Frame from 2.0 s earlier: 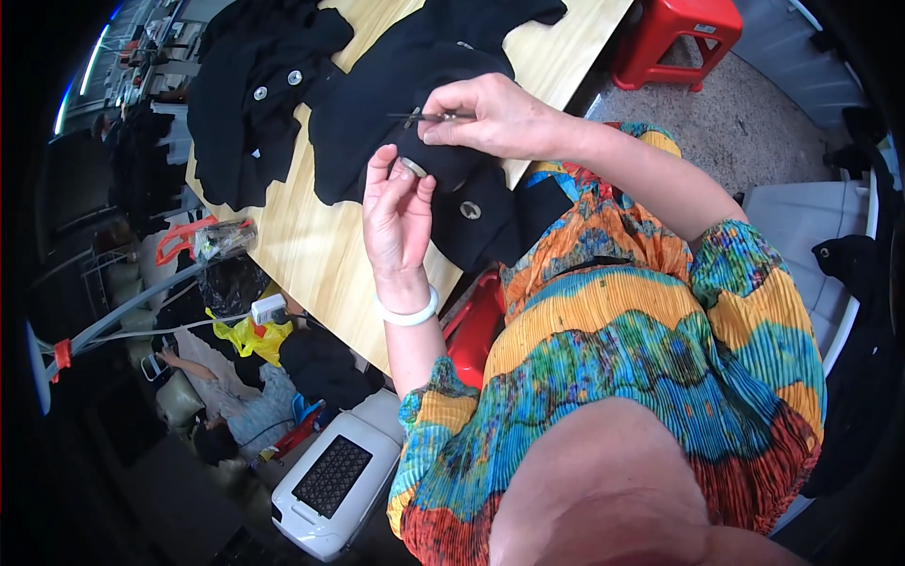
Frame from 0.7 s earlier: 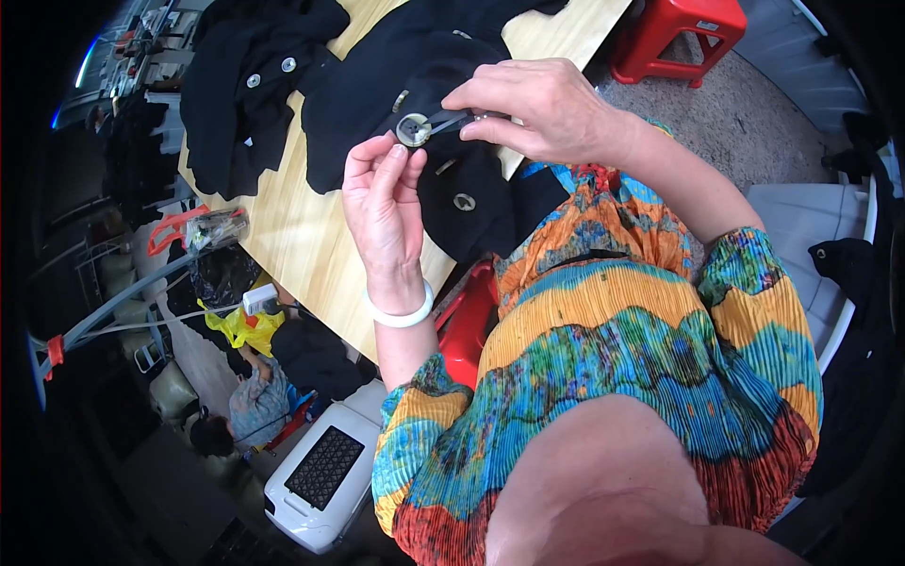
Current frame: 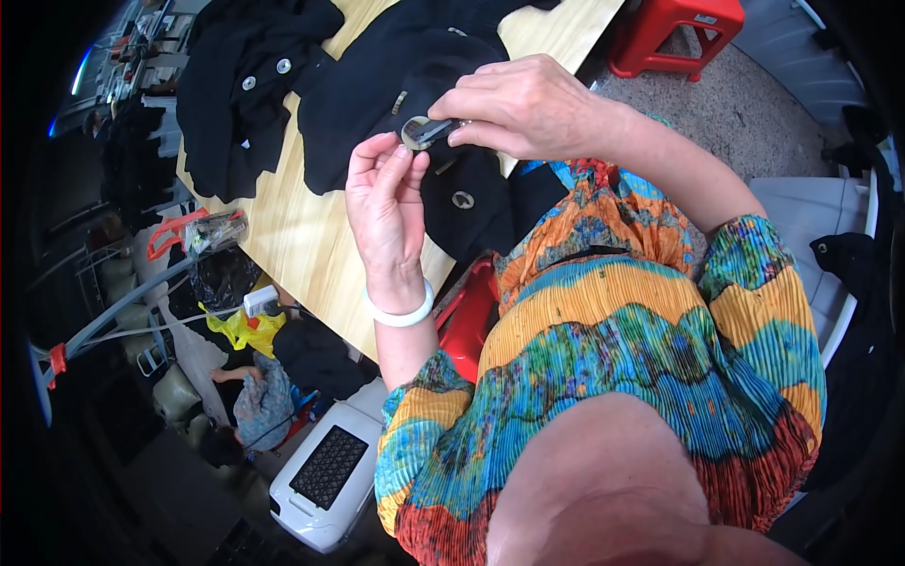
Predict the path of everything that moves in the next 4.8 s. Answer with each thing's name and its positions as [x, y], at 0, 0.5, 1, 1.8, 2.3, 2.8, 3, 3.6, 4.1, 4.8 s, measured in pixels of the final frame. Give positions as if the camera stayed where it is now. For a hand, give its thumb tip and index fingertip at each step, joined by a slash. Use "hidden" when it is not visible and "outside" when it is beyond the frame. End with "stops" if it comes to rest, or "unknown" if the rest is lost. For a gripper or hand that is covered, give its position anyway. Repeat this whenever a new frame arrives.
metal thread snips: [440, 129] [436, 126] [439, 88] [395, 39] [427, 133] [446, 60] [457, 128] [452, 166] [457, 140] [431, 127]
black buttoned cardigan: [403, 82] [401, 82] [397, 84] [410, 111] [402, 85] [404, 105] [402, 98] [410, 100] [406, 91] [398, 102]
left hand: [399, 147]/[388, 137] [387, 149]/[377, 138] [370, 132]/[374, 121] [402, 185]/[385, 147] [382, 155]/[394, 138] [383, 177]/[385, 147] [370, 185]/[365, 146] [383, 193]/[368, 155] [382, 190]/[369, 148] [355, 166]/[363, 135]
right hand: [462, 137]/[449, 112] [462, 132]/[447, 107] [427, 110]/[412, 72] [394, 67]/[395, 33] [425, 143]/[400, 114] [429, 85]/[425, 46] [454, 150]/[449, 118] [452, 186]/[447, 168] [443, 154]/[436, 138] [427, 152]/[408, 111]

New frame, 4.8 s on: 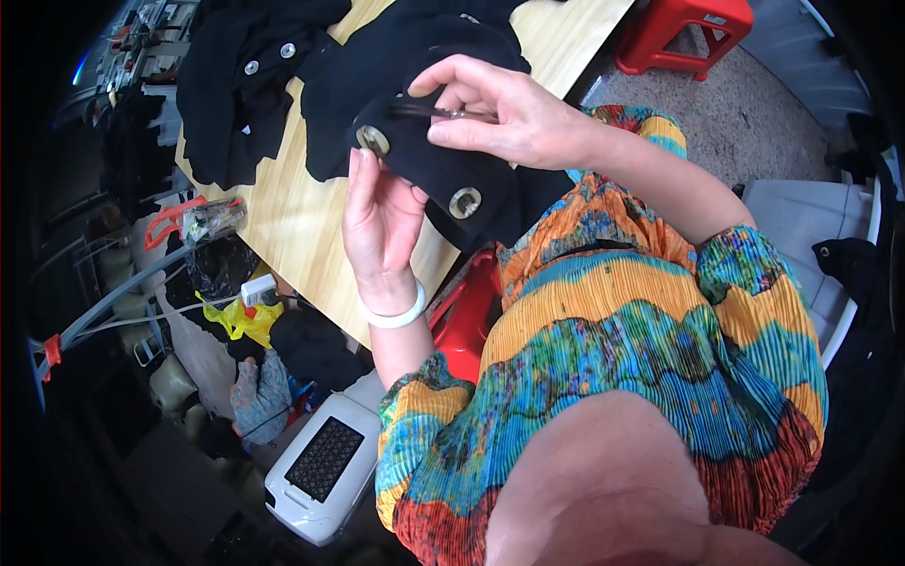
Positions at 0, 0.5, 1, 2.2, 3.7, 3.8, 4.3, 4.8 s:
metal thread snips: [441, 113] [420, 67] [460, 133] [465, 165] [457, 143] [471, 97] [557, 58] [482, 130]
black buttoned cardigan: [407, 88] [402, 112] [401, 90] [420, 91] [413, 82] [411, 90] [418, 105] [427, 89]
left hand: [361, 152]/[370, 120] [369, 160]/[397, 148] [390, 157]/[407, 136] [368, 176]/[366, 146] [384, 176]/[391, 130] [369, 178]/[382, 133] [380, 152]/[396, 125] [396, 146]/[406, 137]
right hand: [437, 139]/[418, 96] [405, 104]/[401, 77] [453, 155]/[408, 106] [470, 183]/[464, 164] [449, 154]/[440, 133] [451, 113]/[452, 94] [535, 85]/[541, 70] [497, 147]/[490, 113]

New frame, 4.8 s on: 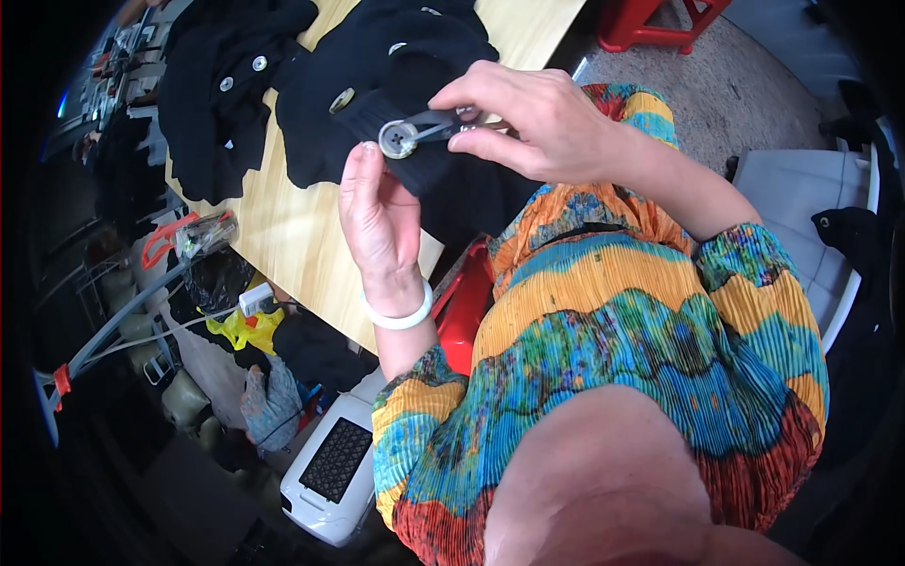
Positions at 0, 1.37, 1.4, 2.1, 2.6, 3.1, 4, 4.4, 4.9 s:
metal thread snips: [444, 123] [506, 50] [523, 43] [492, 89] hidden hidden outside hidden hidden
black buttoned cardigan: [389, 88] [389, 99] [390, 97] [394, 103] [473, 102] [501, 108] [469, 83] [310, 107] [783, 114]
left hand: [363, 148]/[373, 138] [361, 149]/[362, 136] [362, 149]/[363, 136] [516, 184]/[513, 178] [435, 91]/[421, 75] [492, 23]/[502, 15] outside unknown
right hand: [461, 139]/[450, 106] [493, 83]/[484, 52] [511, 70]/[504, 48] [504, 129]/[482, 98] [861, 152]/[846, 88] unknown

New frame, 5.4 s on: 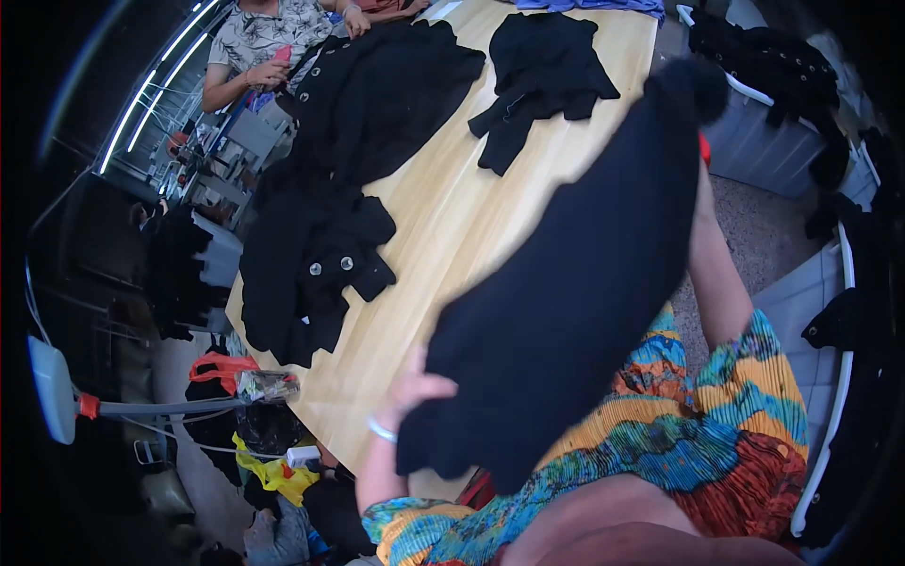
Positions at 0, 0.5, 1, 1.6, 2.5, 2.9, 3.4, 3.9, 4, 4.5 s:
metal thread snips: hidden [549, 143] [800, 254] [804, 293] [802, 376] [863, 380] hidden hidden hidden hidden
black buttoned cardigan: [566, 297] [370, 102] hidden hidden hidden hidden hidden hidden hidden hidden
black buttoned cardigan: hidden hidden hidden [871, 388] [858, 367] [834, 323] [746, 267] [356, 279] [360, 297] [430, 363]
left hand: [442, 378]/[435, 326] [438, 198]/[414, 164] [587, 296]/[601, 273] [676, 325]/[689, 308] [841, 318]/[829, 349] [790, 300]/[794, 299] [706, 240]/[713, 235] [266, 284]/[272, 269] [273, 301]/[277, 285] [338, 384]/[332, 377]
right hand: [671, 111]/[638, 106] [539, 139]/[538, 147] [794, 249]/[789, 240] unknown

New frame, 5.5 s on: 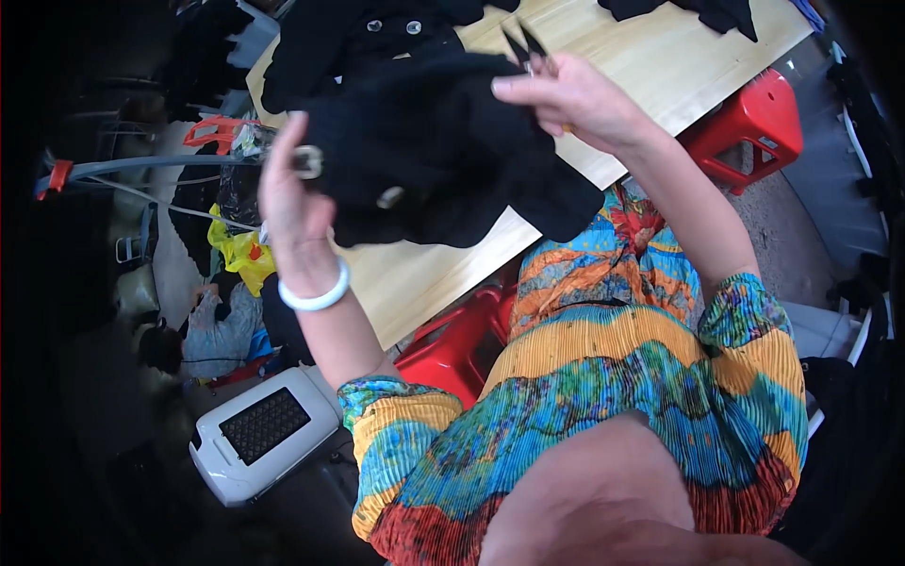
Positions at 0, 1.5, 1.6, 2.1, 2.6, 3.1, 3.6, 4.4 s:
metal thread snips: [532, 57] [477, 133] [480, 130] [482, 125] [492, 129] [501, 130] [507, 130] [507, 160]
black buttoned cardigan: [431, 149] [469, 160] [469, 158] [466, 152] [470, 153] [471, 155] [476, 149] [495, 154]
left hand: [302, 121]/[319, 111] [420, 171]/[401, 140] [423, 175]/[404, 143] [421, 168]/[420, 160] [425, 177]/[419, 154] [440, 172]/[441, 167] [442, 178]/[449, 173] [452, 167]/[451, 176]
right hand: [499, 101]/[513, 108] [451, 176]/[451, 145] [452, 174]/[452, 145] [459, 166]/[456, 143] [471, 169]/[464, 147] [485, 167]/[470, 150] [487, 162]/[472, 146] [514, 173]/[516, 149]

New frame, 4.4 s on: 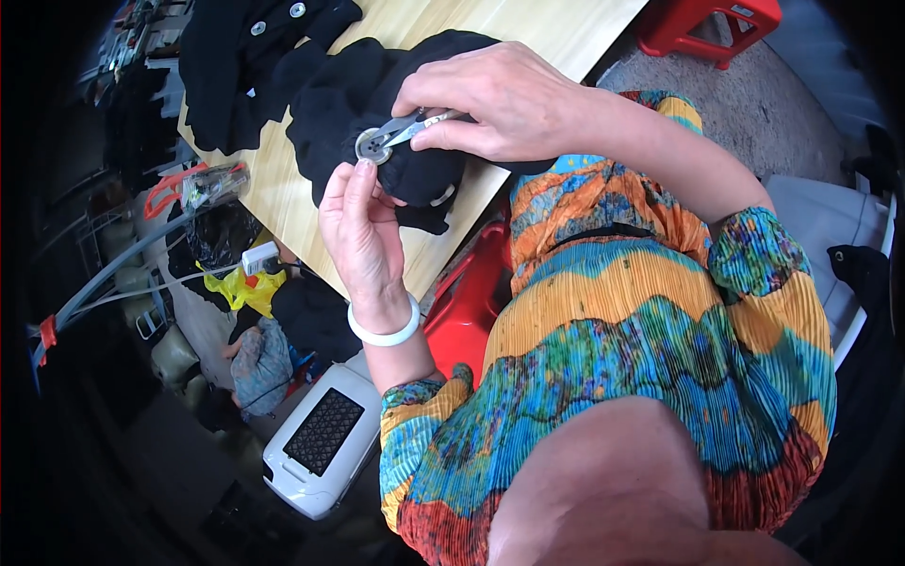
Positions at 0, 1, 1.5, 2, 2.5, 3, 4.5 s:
left hand: [359, 158]/[362, 167] [362, 161]/[365, 177] [378, 163]/[382, 159] [366, 157]/[371, 166] [371, 155]/[375, 169] [371, 153]/[377, 163] [377, 154]/[383, 157]

